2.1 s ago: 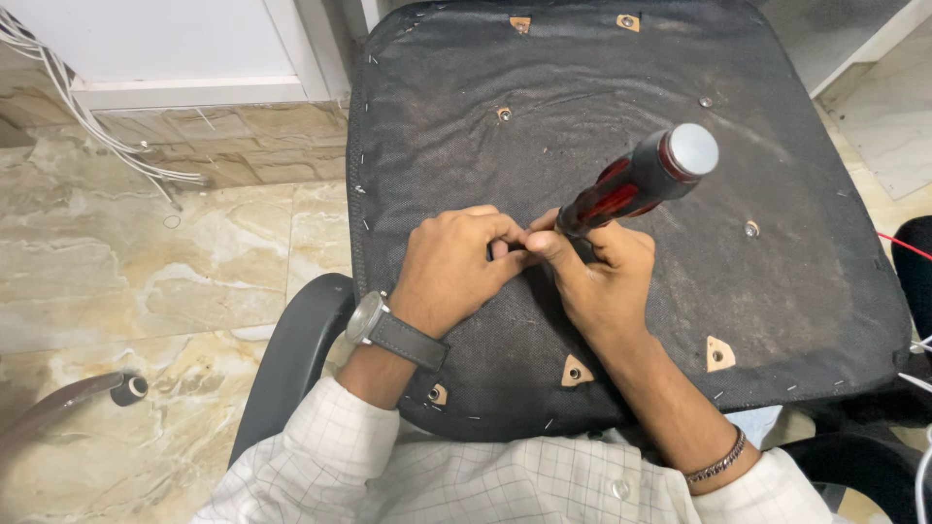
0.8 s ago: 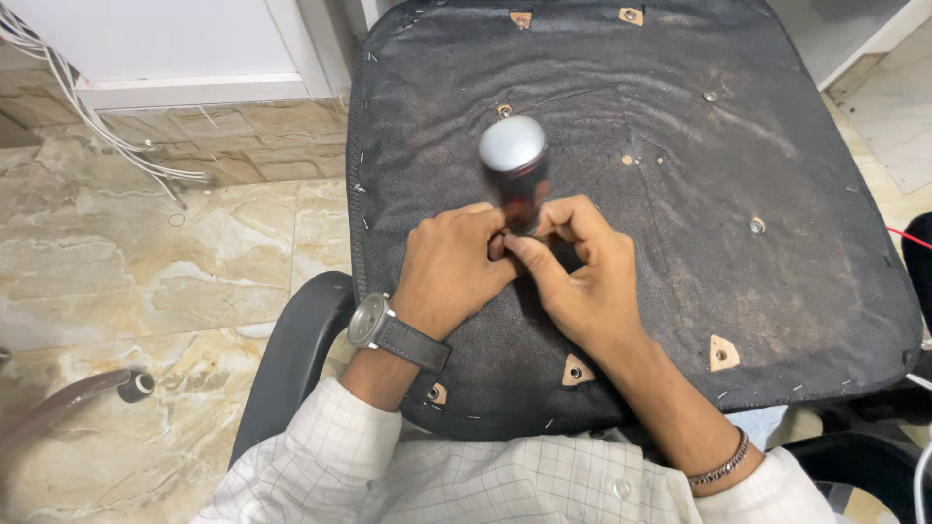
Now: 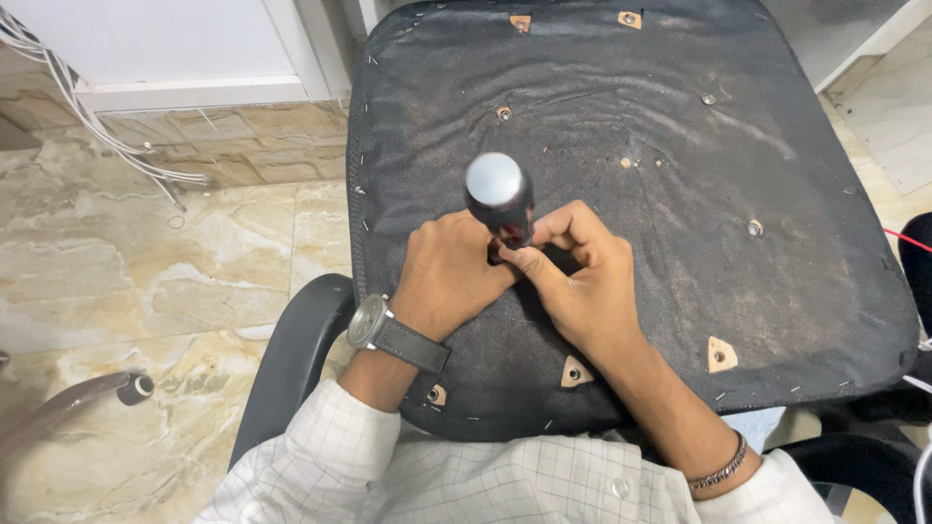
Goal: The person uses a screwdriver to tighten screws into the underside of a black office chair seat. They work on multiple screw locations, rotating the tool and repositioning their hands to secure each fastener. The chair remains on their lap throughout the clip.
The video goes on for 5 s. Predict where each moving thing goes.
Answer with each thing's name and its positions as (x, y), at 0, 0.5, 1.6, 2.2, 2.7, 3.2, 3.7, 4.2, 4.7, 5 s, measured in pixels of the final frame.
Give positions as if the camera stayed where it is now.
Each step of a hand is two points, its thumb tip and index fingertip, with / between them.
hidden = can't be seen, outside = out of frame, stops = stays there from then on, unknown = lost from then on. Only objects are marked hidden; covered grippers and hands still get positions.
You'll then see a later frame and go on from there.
red and black screwdriver: (510, 221) (568, 185) (563, 184) (591, 183) (571, 181) (593, 200) (550, 203) (546, 202) (580, 175) (584, 190)
right hand: (513, 245)/(528, 239) (528, 234)/(541, 225) (530, 236)/(535, 224) (543, 229)/(537, 221) (536, 238)/(531, 231) (534, 238)/(541, 232) (526, 242)/(539, 238) (519, 243)/(524, 226) (535, 230)/(540, 218) (540, 236)/(535, 222)

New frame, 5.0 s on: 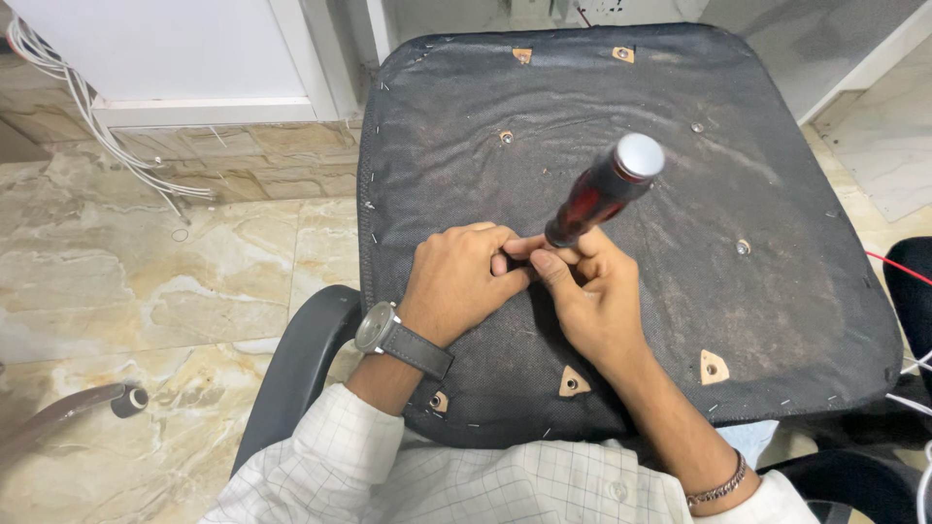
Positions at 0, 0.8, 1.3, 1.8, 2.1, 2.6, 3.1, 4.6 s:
red and black screwdriver: (581, 210) (580, 203) (578, 213) (591, 204) (592, 213) (573, 218) (587, 199) (613, 245)
right hand: (540, 252)/(535, 239) (535, 253)/(533, 242) (531, 257)/(538, 247) (537, 251)/(541, 238) (540, 255)/(536, 248) (530, 262)/(532, 251) (539, 254)/(529, 246) (535, 259)/(535, 259)

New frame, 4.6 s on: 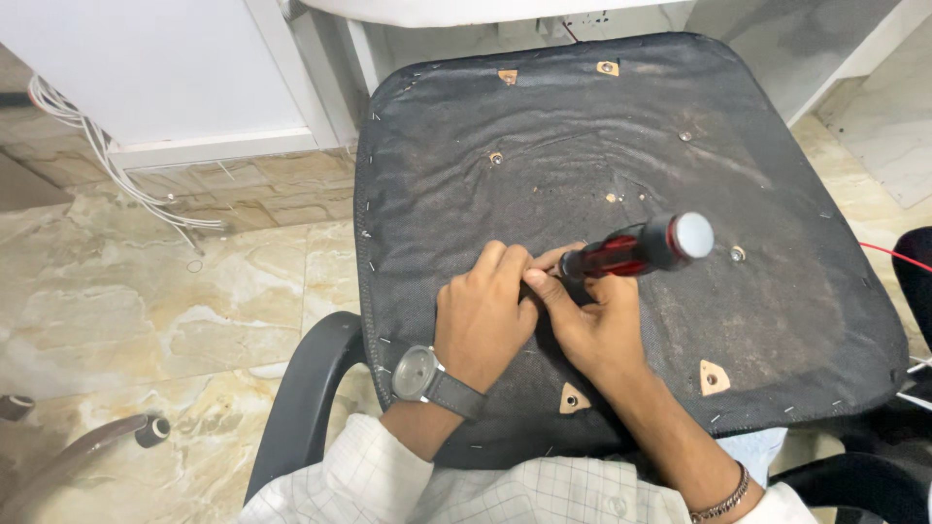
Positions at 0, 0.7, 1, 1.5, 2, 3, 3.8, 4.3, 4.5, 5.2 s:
red and black screwdriver: (606, 258) (603, 240) (695, 239) (649, 258) (655, 250) (608, 262) (603, 290) (555, 277) (566, 280) (574, 271)
left hand: (529, 290)/(521, 272) (525, 295)/(519, 277) (504, 305)/(520, 271) (503, 297)/(518, 283) (498, 288)/(522, 275) (504, 279)/(520, 279) (498, 292)/(520, 281) (512, 286)/(520, 277) stops
right hand: (530, 276)/(531, 275) (535, 271)/(538, 267) (592, 245)/(594, 245) (547, 274)/(547, 270) (555, 267)/(552, 268) (528, 283)/(534, 274) (530, 291)/(528, 283) (522, 288)/(535, 287) (529, 290)/(537, 286) (526, 286)/(524, 275)

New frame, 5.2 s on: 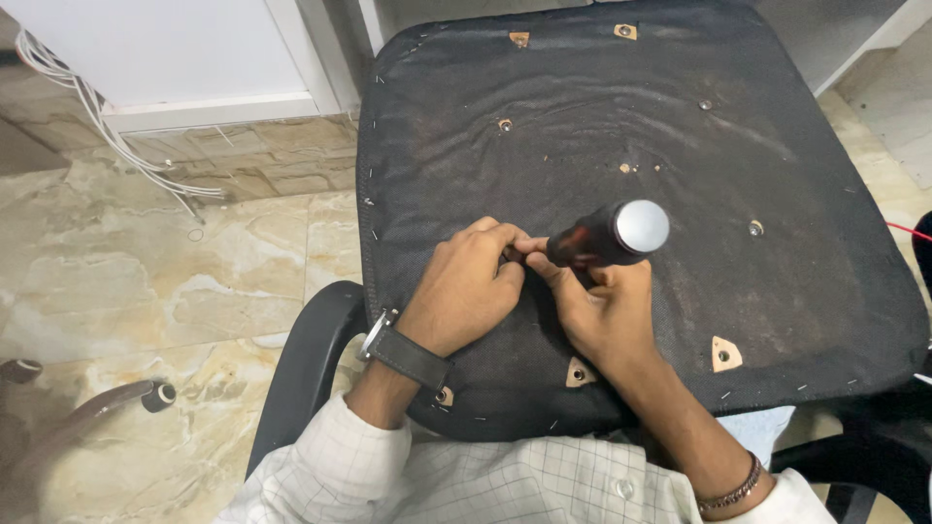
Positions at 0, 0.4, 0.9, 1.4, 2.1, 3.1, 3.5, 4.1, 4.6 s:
red and black screwdriver: (582, 243) (613, 224) (605, 235) (594, 205) (615, 210) (612, 209) (615, 214) (578, 229) (604, 212)
left hand: (513, 262)/(528, 246) (516, 261)/(520, 250) (513, 265)/(514, 256) (514, 263)/(524, 249) (516, 265)/(525, 247) (524, 269)/(526, 256) (532, 271)/(528, 250) (544, 256)/(524, 253) (538, 264)/(530, 252)
right hand: (533, 258)/(530, 246) (539, 250)/(545, 236) (547, 251)/(536, 243) (540, 246)/(553, 235) (545, 245)/(560, 235) (554, 245)/(552, 235) (551, 245)/(546, 241) (528, 259)/(540, 253) (537, 249)/(543, 241)

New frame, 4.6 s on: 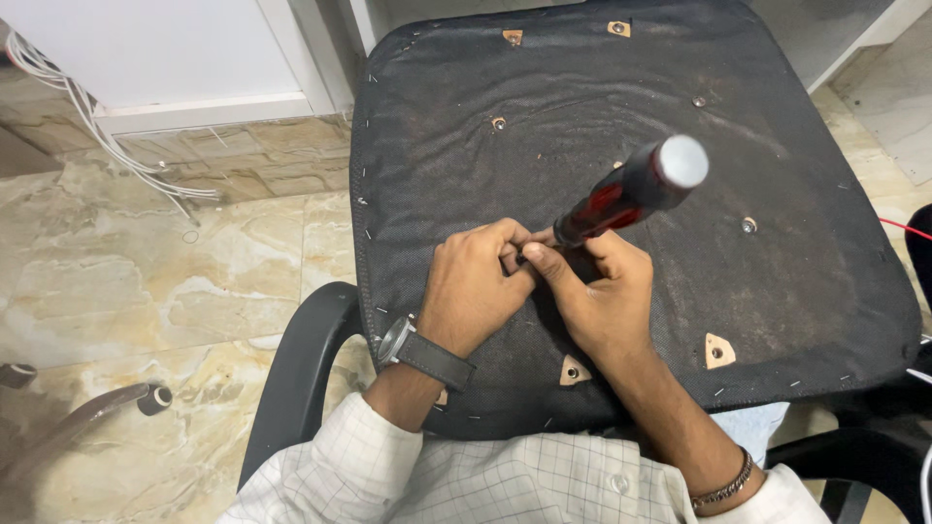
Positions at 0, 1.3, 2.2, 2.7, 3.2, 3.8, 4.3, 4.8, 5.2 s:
red and black screwdriver: (599, 211) (790, 136) (856, 204) (852, 217) (790, 169) (728, 108) (685, 72) (666, 45) (669, 70)
black office chair seat: (612, 202) (612, 199) (630, 199) (643, 191) (661, 159) (644, 149) (595, 137) (587, 133) (582, 132)
small dark screw: hidden hidden (523, 329) (491, 311) (477, 151) (528, 235) (501, 213) (529, 230) (519, 228)
left hand: (533, 264)/(525, 252) (600, 241)/(549, 261) (546, 329)/(521, 320) (524, 305)/(491, 313) (500, 151)/(473, 163) (544, 218)/(516, 249) (520, 213)/(498, 210) (538, 233)/(516, 238) (532, 227)/(518, 222)
right hand: (532, 249)/(538, 241) (730, 194)/(729, 187) (810, 237)/(798, 253) (816, 244)/(804, 262) (748, 195)/(733, 213) (704, 158)/(711, 175) (678, 118)/(686, 138) (664, 94)/(671, 108) (638, 109)/(641, 128)

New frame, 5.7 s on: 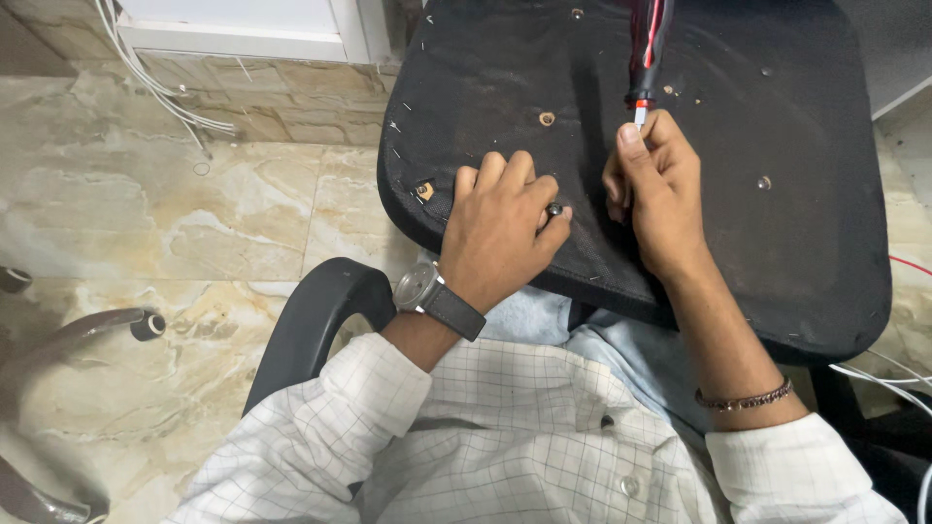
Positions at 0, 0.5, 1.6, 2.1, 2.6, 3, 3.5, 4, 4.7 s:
red and black screwdriver: (642, 76) (580, 92) (626, 98) (618, 103) (612, 121) (624, 109) (618, 112) (578, 114) (625, 94)
small dark screw: (555, 210) (531, 212) (535, 214) stops
left hand: (568, 213)/(546, 208) (544, 221)/(521, 217) (548, 231)/(516, 226) (545, 236)/(521, 219) (544, 232)/(519, 219) (547, 236)/(519, 226) (545, 234)/(514, 228) (545, 236)/(512, 232) (545, 234)/(531, 218)
right hand: (629, 123)/(623, 150) (586, 140)/(582, 171) (569, 149)/(570, 156) (559, 160)/(559, 158) (559, 182)/(543, 182) (558, 177)/(551, 179) (548, 185)/(561, 194) (547, 187)/(546, 187) (584, 168)/(590, 161)

